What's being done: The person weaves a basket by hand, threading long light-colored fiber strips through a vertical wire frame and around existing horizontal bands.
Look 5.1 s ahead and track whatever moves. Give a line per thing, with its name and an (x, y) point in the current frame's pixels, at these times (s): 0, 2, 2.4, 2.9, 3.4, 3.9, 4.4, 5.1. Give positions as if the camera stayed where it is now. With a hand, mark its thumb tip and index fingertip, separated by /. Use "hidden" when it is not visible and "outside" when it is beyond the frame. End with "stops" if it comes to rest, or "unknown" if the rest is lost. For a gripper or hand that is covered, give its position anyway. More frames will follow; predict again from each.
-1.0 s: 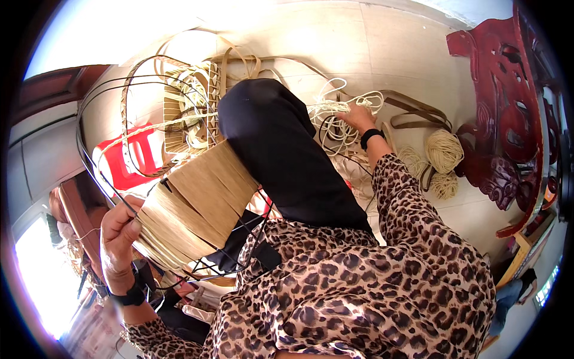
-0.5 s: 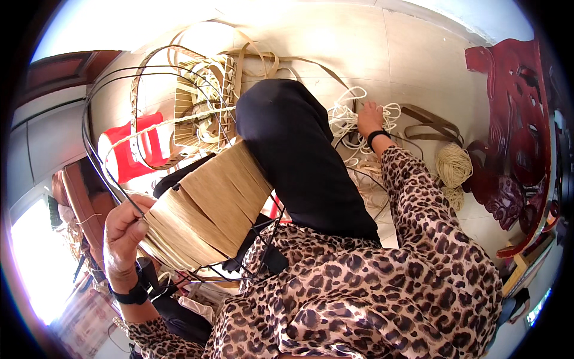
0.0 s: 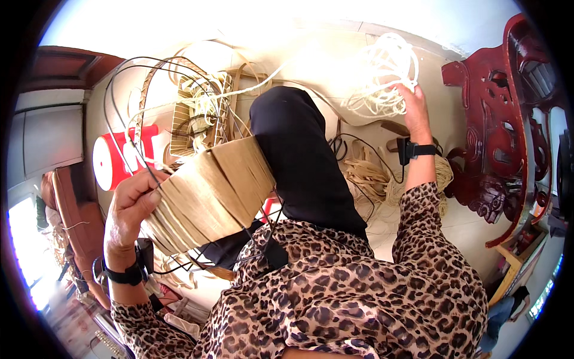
partly woven wire-frame basket: (211, 195) (245, 188) (245, 180) (240, 176) (242, 174) (236, 179) (236, 187) (238, 191)
loose bundle of cream cord: (386, 79) (173, 158) (175, 136) (169, 134) (168, 109) (165, 102) (163, 107) (239, 121)
left hand: (163, 187)/(169, 187) (221, 160)/(222, 146) (228, 144)/(226, 141) (225, 140)/(225, 139) (221, 143)/(209, 132) (219, 148)/(210, 147) (223, 157)/(214, 150) (223, 155)/(221, 157)
right hand: (400, 79)/(398, 77) (199, 154)/(201, 150) (212, 136)/(212, 126) (196, 102)/(194, 99) (219, 115)/(225, 99) (207, 65)/(222, 64) (184, 104)/(182, 103) (253, 110)/(255, 101)

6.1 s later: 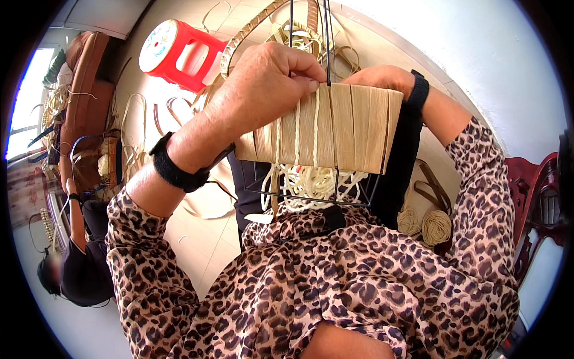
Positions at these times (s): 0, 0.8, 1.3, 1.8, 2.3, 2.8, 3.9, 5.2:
partly woven wire-frame basket: (318, 127) (315, 126) (314, 125) (312, 127) (307, 126) (306, 128) (330, 116) (336, 106)
loose bundle of cream cord: (314, 182) (328, 192) (341, 202) (343, 202) (341, 199) (329, 196) (325, 199) (387, 197)
left hand: (315, 77)/(322, 69) (293, 174)/(338, 168) (321, 187)/(336, 183) (318, 188)/(321, 188) (313, 193)/(316, 187) (293, 195)/(312, 186) (309, 111)/(340, 89) (352, 55)/(344, 52)

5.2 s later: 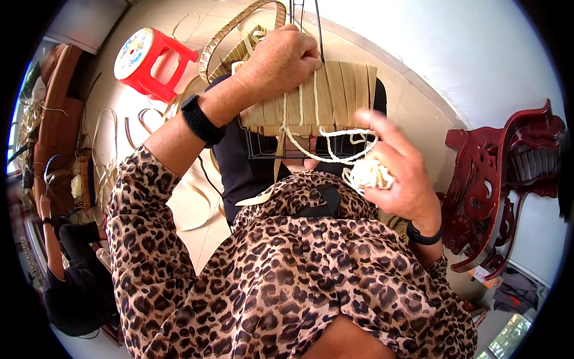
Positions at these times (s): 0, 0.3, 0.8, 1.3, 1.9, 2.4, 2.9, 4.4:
partly woven wire-frame basket: (309, 101) (308, 101) (304, 104) (302, 104) (305, 105) (303, 107) (303, 106) (298, 107)
loose bundle of cream cord: (370, 173) (377, 191) (384, 196) (371, 201) (399, 137) (338, 44) (341, 46) (479, 82)
left hand: (321, 52)/(313, 51) (319, 54)/(313, 52) (314, 55)/(314, 50) (300, 57)/(316, 51) (312, 62)/(316, 55) (307, 62)/(304, 58) (308, 55)/(311, 50) (327, 65)/(320, 64)
right hand: (374, 172)/(379, 152) (370, 200)/(368, 168) (374, 211)/(374, 194) (362, 216)/(358, 202) (392, 132)/(397, 111) (323, 63)/(323, 53) (323, 48)/(335, 40) (441, 48)/(439, 33)

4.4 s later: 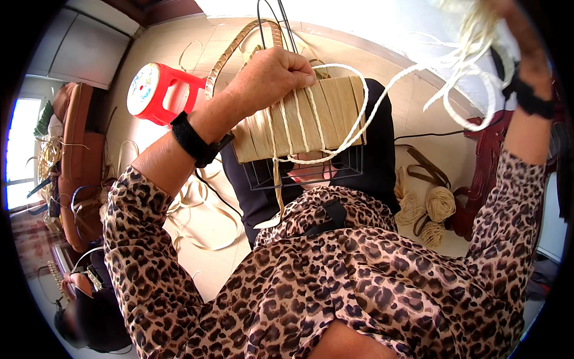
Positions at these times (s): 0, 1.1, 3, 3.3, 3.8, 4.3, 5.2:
partly woven wire-frame basket: (300, 121) (306, 126) (297, 134) (294, 125) (296, 104) (294, 111) (292, 108)
loose bundle of cream cord: (474, 45) (393, 40) (307, 170) (307, 170) (298, 139) (290, 150) (402, 211)
left hand: (320, 72)/(316, 73) (327, 77)/(324, 76) (319, 86)/(309, 92) (315, 78)/(308, 86) (317, 59)/(311, 69) (319, 66)/(310, 77) (314, 55)/(310, 63)
right hand: (426, 20)/(418, 3) outside (371, 158)/(360, 163) (356, 186)/(347, 186) (321, 140)/(329, 106) (301, 119)/(305, 99) (413, 220)/(411, 205)

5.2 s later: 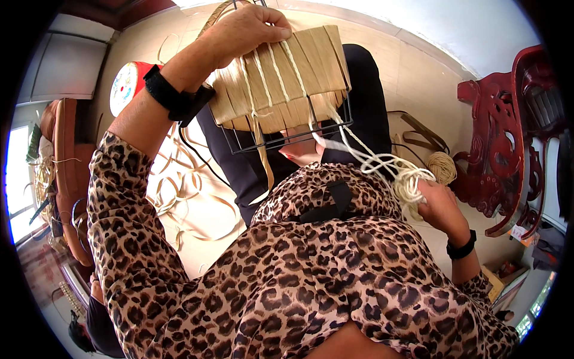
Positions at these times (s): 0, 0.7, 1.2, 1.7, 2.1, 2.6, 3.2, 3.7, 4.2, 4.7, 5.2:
partly woven wire-frame basket: (280, 83) (275, 86) (274, 87) (274, 87) (270, 86) (270, 86) (266, 78) (266, 86) (268, 84) (265, 91) (278, 80)
loose bundle of cream cord: (408, 182) (405, 157) (399, 160) (399, 158) (397, 160) (383, 158) (386, 155) (390, 152) (394, 151) (388, 149) (384, 148)
left hand: (297, 25)/(293, 34) (293, 34)/(288, 44) (288, 31)/(290, 34) (285, 30)/(293, 20) (326, 183)/(332, 157) (311, 135)/(323, 127) (321, 124)/(319, 111) (302, 124)/(308, 121) (301, 118)/(313, 115) (299, 154)/(309, 137) (294, 96)/(303, 90)
right hand: (419, 191)/(416, 175) (349, 153)/(353, 154) (352, 185)/(367, 185) (352, 184)/(370, 184) (359, 174)/(362, 183) (358, 176)/(356, 190) (355, 177)/(352, 185) (327, 155)/(328, 158) (325, 154)/(323, 160) (315, 158)/(322, 170) (323, 158)/(319, 160)

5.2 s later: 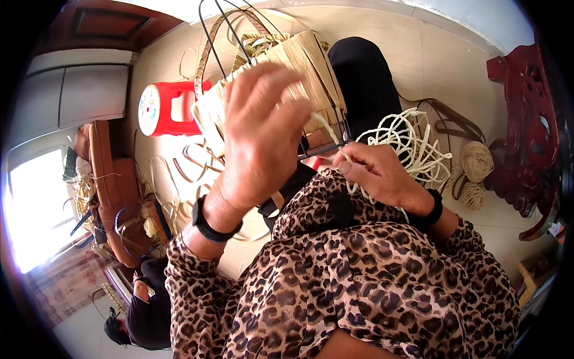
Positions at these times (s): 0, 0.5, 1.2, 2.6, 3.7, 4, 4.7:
partly woven wire-frame basket: (283, 90) (288, 102) (299, 106) (282, 83) (273, 88) stops
loose bundle of cream cord: (405, 145) (391, 158) (398, 159) (333, 146) (329, 135) (335, 123) (362, 88)
left hand: (303, 103)/(309, 97) (292, 74)/(291, 67) (312, 71)/(309, 66) (318, 101)/(321, 109) (320, 111)/(312, 108) (319, 102)/(313, 101) (325, 94)/(322, 78)
right hand: (345, 159)/(344, 160) (411, 120)/(404, 115) (430, 186)/(401, 148) (341, 136)/(323, 126) (345, 158)/(345, 152) (358, 115)/(356, 80) (373, 99)/(346, 45)

